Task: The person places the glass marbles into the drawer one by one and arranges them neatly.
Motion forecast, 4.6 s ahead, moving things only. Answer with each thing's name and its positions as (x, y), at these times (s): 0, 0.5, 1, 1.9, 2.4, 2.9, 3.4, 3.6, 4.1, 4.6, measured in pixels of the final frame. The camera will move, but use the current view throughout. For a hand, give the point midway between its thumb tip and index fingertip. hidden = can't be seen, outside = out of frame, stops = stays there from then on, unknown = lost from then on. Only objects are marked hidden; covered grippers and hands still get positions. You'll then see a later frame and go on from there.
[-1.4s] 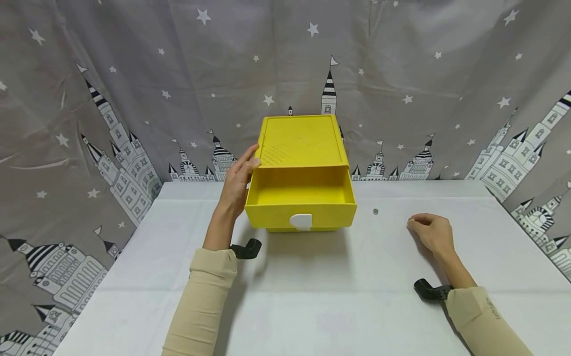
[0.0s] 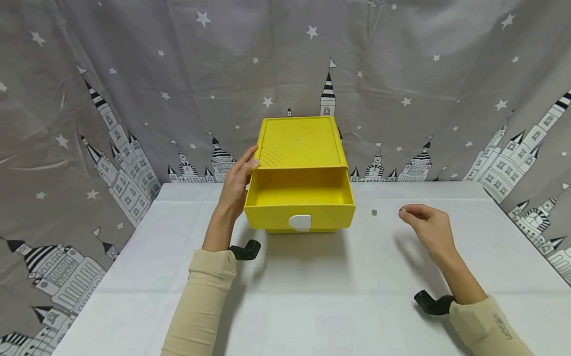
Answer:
small glass marble: (402, 210) (394, 207) (376, 201) (354, 190) (347, 190) (333, 203) hidden hidden hidden hidden
right hand: (390, 210) (381, 208) (364, 202) (342, 193) (335, 193) (335, 193) (340, 194) (346, 193) (359, 198) (368, 199)

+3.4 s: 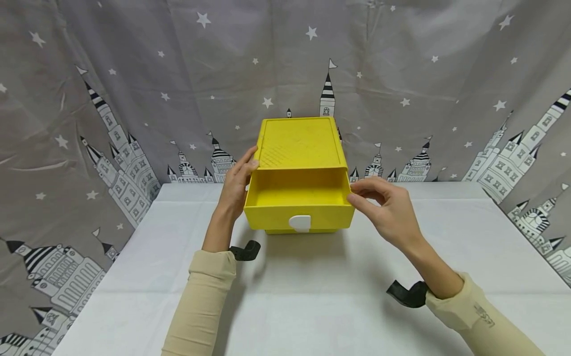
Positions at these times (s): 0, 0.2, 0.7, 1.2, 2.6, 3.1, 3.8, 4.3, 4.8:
right hand: (340, 194) (345, 193) (359, 198) (368, 199) (372, 205) (367, 206) (364, 211) stops

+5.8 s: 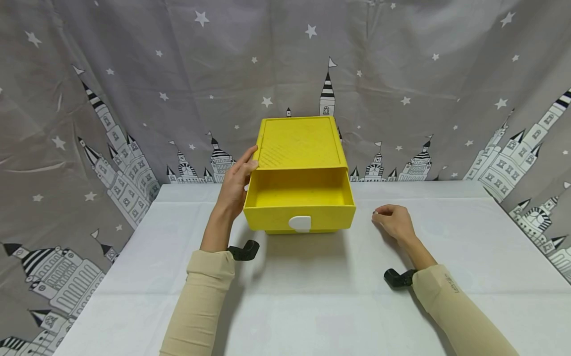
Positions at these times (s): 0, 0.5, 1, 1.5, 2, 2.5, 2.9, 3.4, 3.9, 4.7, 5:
small glass marble: (375, 213) (375, 209) (374, 199) (375, 197) (367, 193) (355, 188) (347, 189) hidden hidden hidden hidden
right hand: (364, 214) (364, 209) (363, 199) (363, 197) (355, 194) (343, 192) (335, 194) (334, 194) (335, 195) (332, 190) (333, 185)

